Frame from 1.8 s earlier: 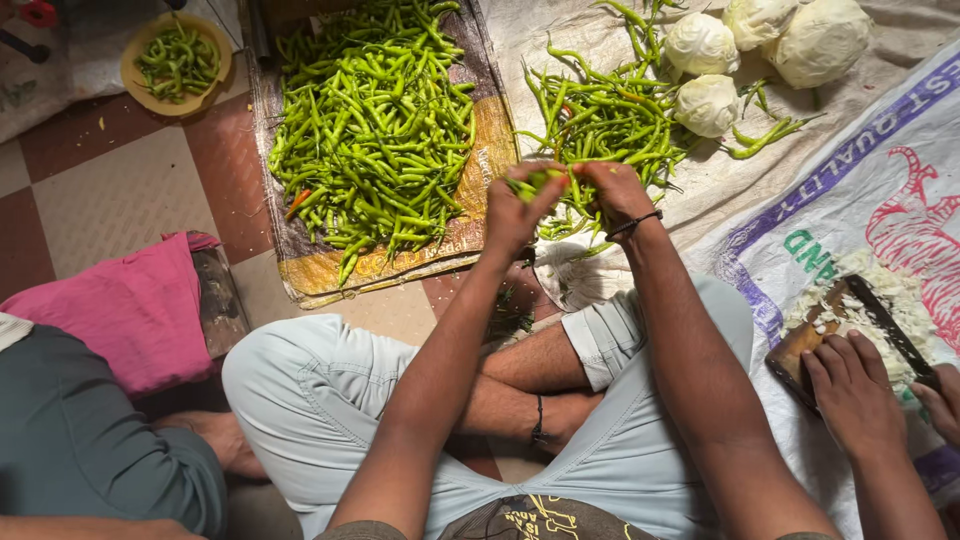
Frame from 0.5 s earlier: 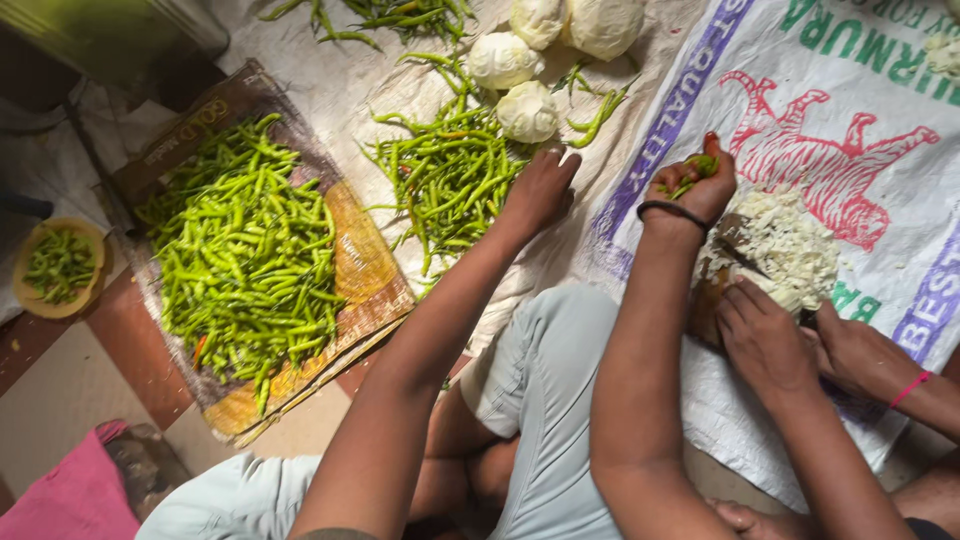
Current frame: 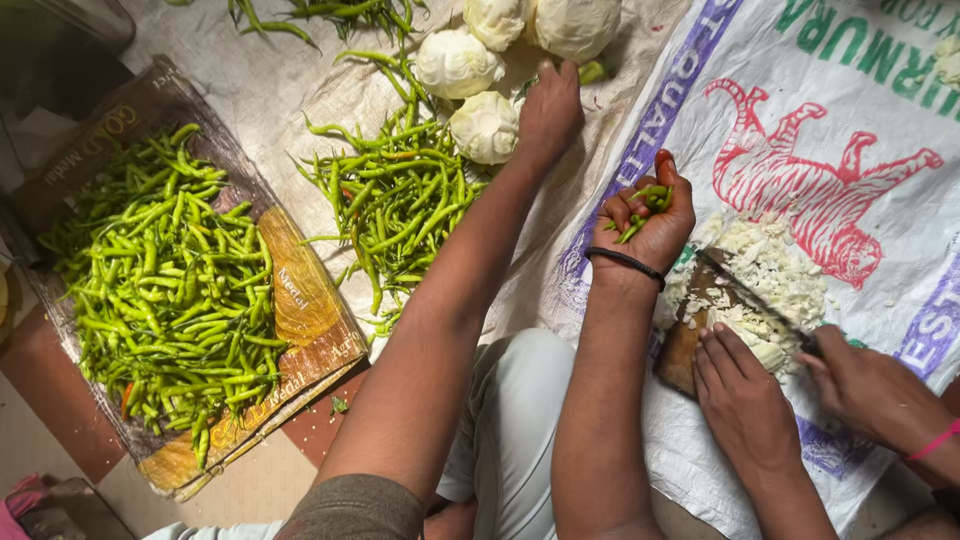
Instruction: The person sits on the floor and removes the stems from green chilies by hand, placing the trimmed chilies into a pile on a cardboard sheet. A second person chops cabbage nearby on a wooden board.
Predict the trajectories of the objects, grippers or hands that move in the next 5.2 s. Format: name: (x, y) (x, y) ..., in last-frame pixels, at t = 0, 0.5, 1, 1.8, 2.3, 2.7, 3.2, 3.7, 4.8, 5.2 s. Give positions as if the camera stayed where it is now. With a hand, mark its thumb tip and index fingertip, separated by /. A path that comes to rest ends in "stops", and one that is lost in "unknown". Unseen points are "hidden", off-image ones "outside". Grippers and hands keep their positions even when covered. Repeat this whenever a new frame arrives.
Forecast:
handful of green chili pieces: (645, 207) (641, 198) (629, 196) (611, 184) (609, 168) (597, 169) (438, 234) hidden hidden (422, 263)
few long green chilies: (590, 72) (555, 192) (394, 165) hidden hidden hidden hidden hidden hidden hidden
left hand: (571, 90)/(572, 75) (545, 196)/(542, 189) (384, 212)/(413, 183) (459, 200)/(444, 151) (369, 229)/(318, 175) (413, 222)/(383, 170) (341, 287)/(325, 283) (224, 335)/(194, 300) (325, 343)/(332, 327) (175, 298)/(124, 277)
right hand: (673, 169)/(665, 158) (669, 162)/(661, 151) (659, 157)/(649, 147) (640, 144)/(627, 135) (635, 133)/(625, 124) (610, 123)/(601, 116) (411, 188)/(408, 188) (285, 341)/(288, 330) (315, 332)/(314, 327) (378, 230)/(377, 220)

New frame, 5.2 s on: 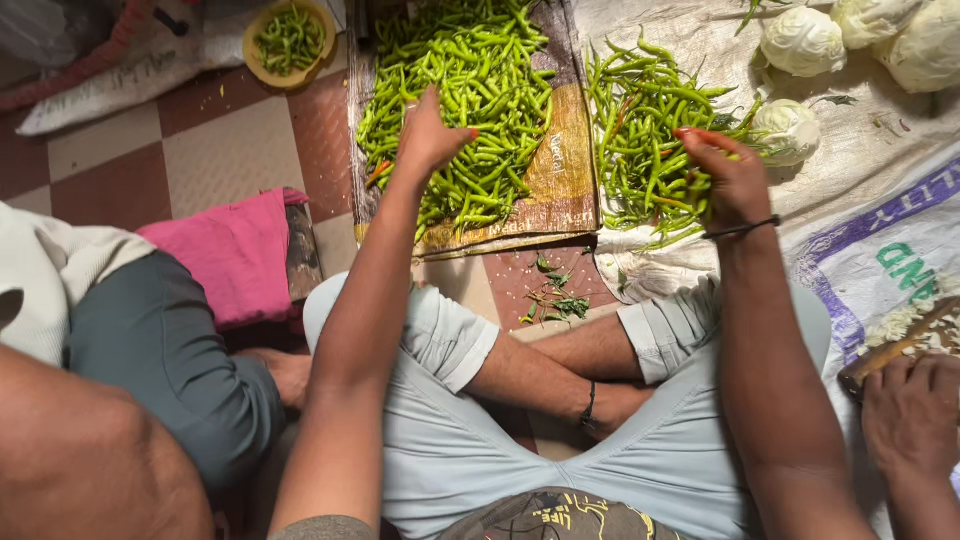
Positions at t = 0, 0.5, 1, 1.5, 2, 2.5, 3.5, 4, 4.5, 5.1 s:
handful of green chili pieces: (699, 186) hidden hidden hidden hidden hidden hidden (752, 162) hidden hidden
small bunch of green chilies: hidden hidden (598, 173) (597, 187) (607, 165) (618, 140) (603, 149) (621, 154) (638, 158) (591, 151)
left hand: (466, 119)/(442, 83) (606, 159)/(599, 155) (599, 157)/(606, 157) (614, 198)/(610, 193) (665, 146)/(637, 152) (643, 144)/(638, 139) (621, 133)/(614, 138) (644, 122)/(634, 107) (657, 143)/(646, 150) (617, 161)/(621, 158)
right hand: (691, 139)/(681, 134) (673, 154)/(672, 151) (602, 199)/(599, 204) (607, 177)/(604, 175) (709, 150)/(705, 147) (649, 158)/(638, 168) (619, 163)/(619, 152) (768, 119)/(757, 126) (672, 146)/(663, 152) (615, 191)/(610, 198)

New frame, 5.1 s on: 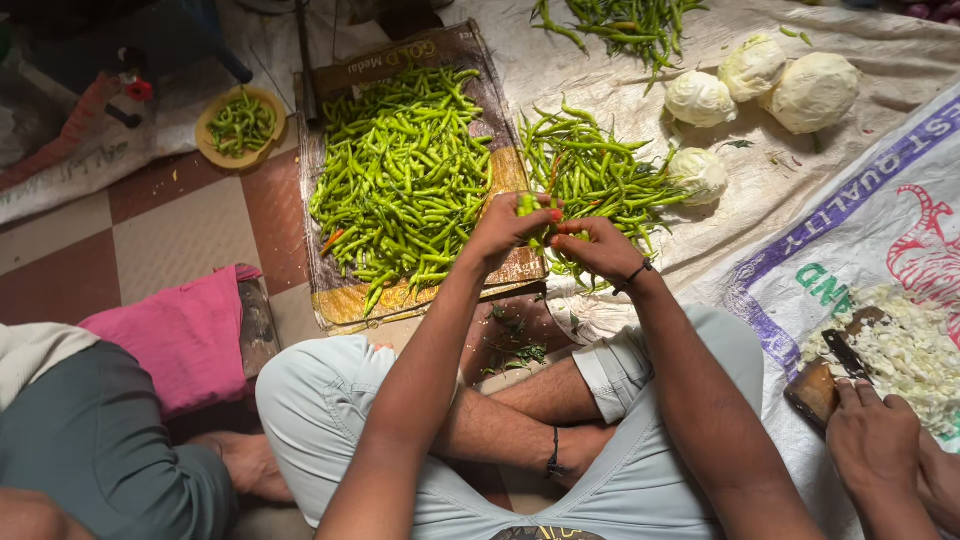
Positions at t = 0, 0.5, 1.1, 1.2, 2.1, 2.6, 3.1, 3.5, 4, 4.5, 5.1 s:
handful of green chili pieces: hidden (594, 245) hidden hidden hidden hidden hidden hidden (620, 233) outside outside
small bunch of green chilies: (530, 207) (547, 219) hidden hidden (517, 235) (535, 228) (532, 246) (516, 231) hidden hidden hidden
left hand: (553, 214)/(557, 211) (573, 218)/(572, 213) (590, 168)/(589, 148) (576, 176)/(581, 165) (526, 216)/(518, 208) (561, 235)/(559, 222) (553, 242)/(556, 233) (543, 229)/(513, 193) (413, 148)/(369, 101) unknown
right hand: (556, 241)/(553, 247) (598, 210)/(590, 218) (653, 181)/(647, 181) (620, 190)/(620, 184) (542, 241)/(540, 240) (560, 218)/(555, 231) (553, 230)/(549, 225) (554, 227)/(549, 228) (612, 193)/(607, 198) outside outside

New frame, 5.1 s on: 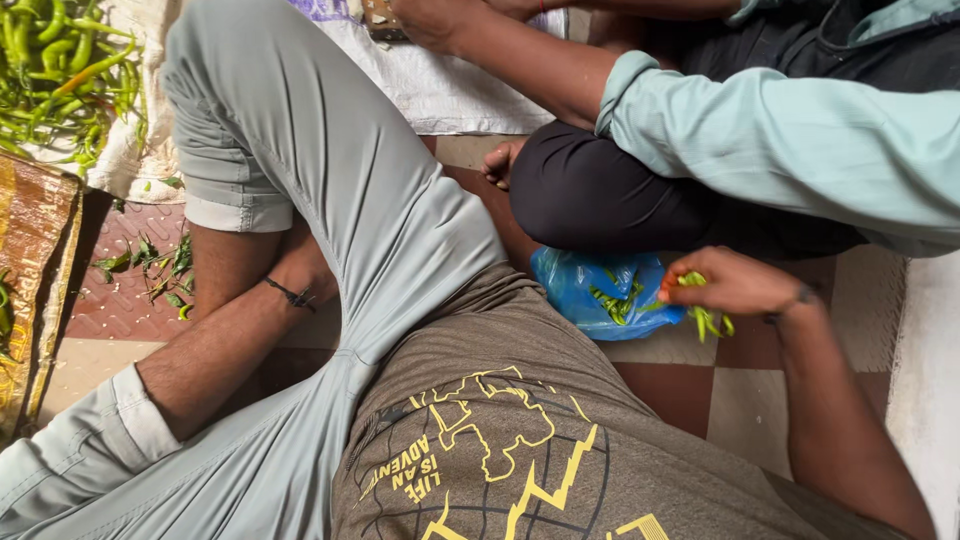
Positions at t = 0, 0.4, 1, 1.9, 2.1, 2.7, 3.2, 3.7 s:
handful of green chili pieces: (701, 305) (625, 290) (626, 301) hidden hidden hidden hidden hidden
small bunch of green chilies: hidden hidden hidden hidden hidden hidden outside (17, 145)
left hand: (356, 209)/(379, 194) (354, 213)/(377, 201) (353, 217)/(372, 202) outside outside outside outside (37, 129)/(43, 131)
right hand: (664, 301)/(669, 305) (626, 267)/(625, 277) (645, 292)/(647, 274) outside outside (11, 25)/(18, 28) (32, 124)/(58, 140) outside

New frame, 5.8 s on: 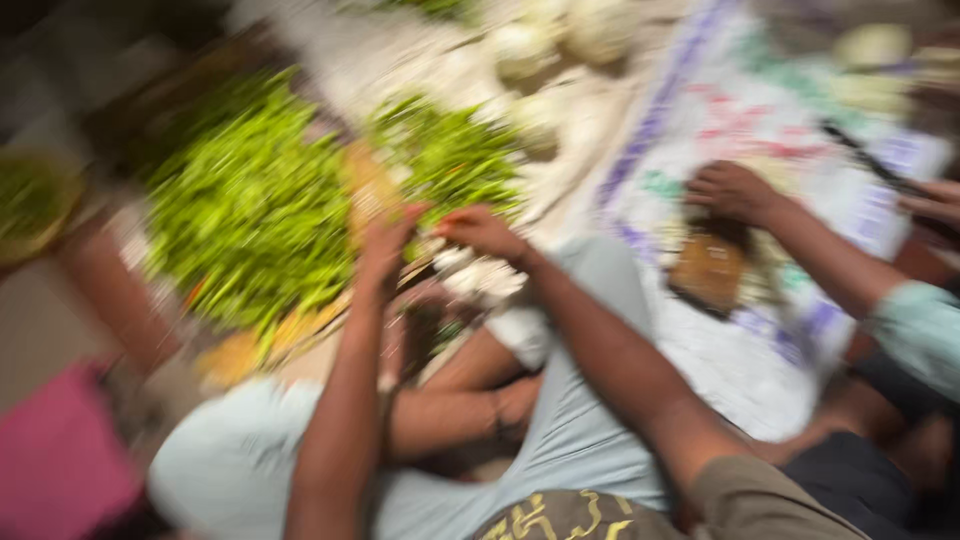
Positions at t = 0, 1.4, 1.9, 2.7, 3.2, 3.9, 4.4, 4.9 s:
small bunch of green chilies: hidden (407, 223) (409, 201) (426, 215) (415, 225) (416, 205) (411, 207) (372, 200)
left hand: (413, 214)/(419, 208) (425, 206)/(417, 210) (429, 197)/(424, 190) (441, 211)/(443, 205) (435, 217)/(426, 218) (435, 191)/(436, 200) (435, 196)/(436, 200) (391, 181)/(395, 184)
right hand: (436, 228)/(430, 233) (445, 145)/(447, 144) (442, 199)/(442, 211) (440, 198)/(433, 199) (509, 143)/(506, 134) (475, 184)/(467, 176) (443, 224)/(446, 216) (450, 198)/(451, 209)

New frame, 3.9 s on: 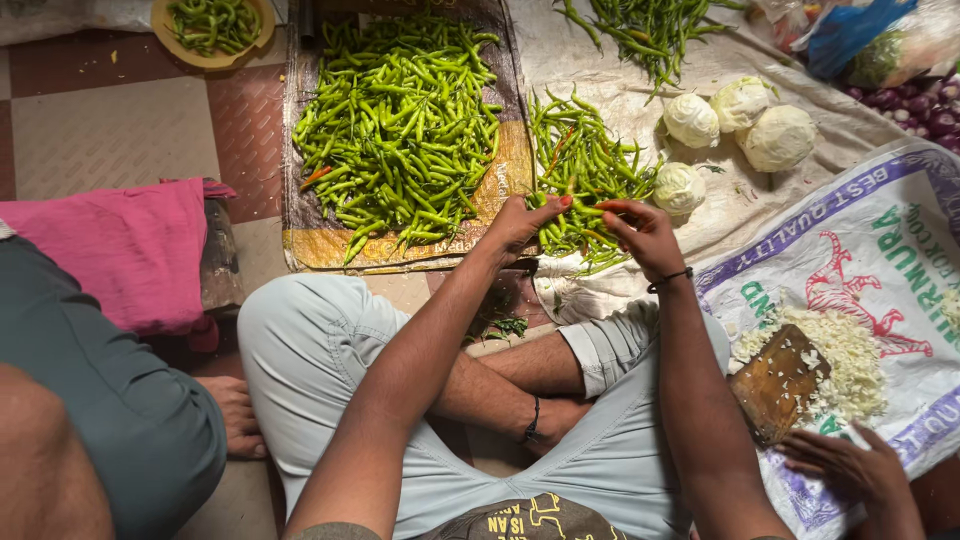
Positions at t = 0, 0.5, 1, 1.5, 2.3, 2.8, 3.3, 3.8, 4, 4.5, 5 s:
small bunch of green chilies: (540, 206) (535, 206) (511, 182) (494, 194) (509, 188) (506, 211) (509, 216) (542, 207) (520, 194) (501, 199) (551, 220)
left hand: (566, 203)/(557, 211) (563, 207)/(559, 211) (539, 175)/(536, 179) (511, 168)/(501, 170) (529, 177)/(524, 177) (529, 192)/(520, 202) (531, 194)/(508, 200) (560, 207)/(551, 202) (546, 195)/(535, 200) (532, 202)/(525, 194) (547, 221)/(551, 208)
right hand: (605, 216)/(599, 206) (564, 234)/(570, 229) (570, 217)/(564, 226) (532, 166)/(544, 181) (605, 178)/(594, 189) (546, 197)/(549, 191) (562, 228)/(578, 230) (570, 201)/(570, 224) (589, 186)/(582, 201) (563, 208)/(565, 207) (570, 207)/(559, 206)

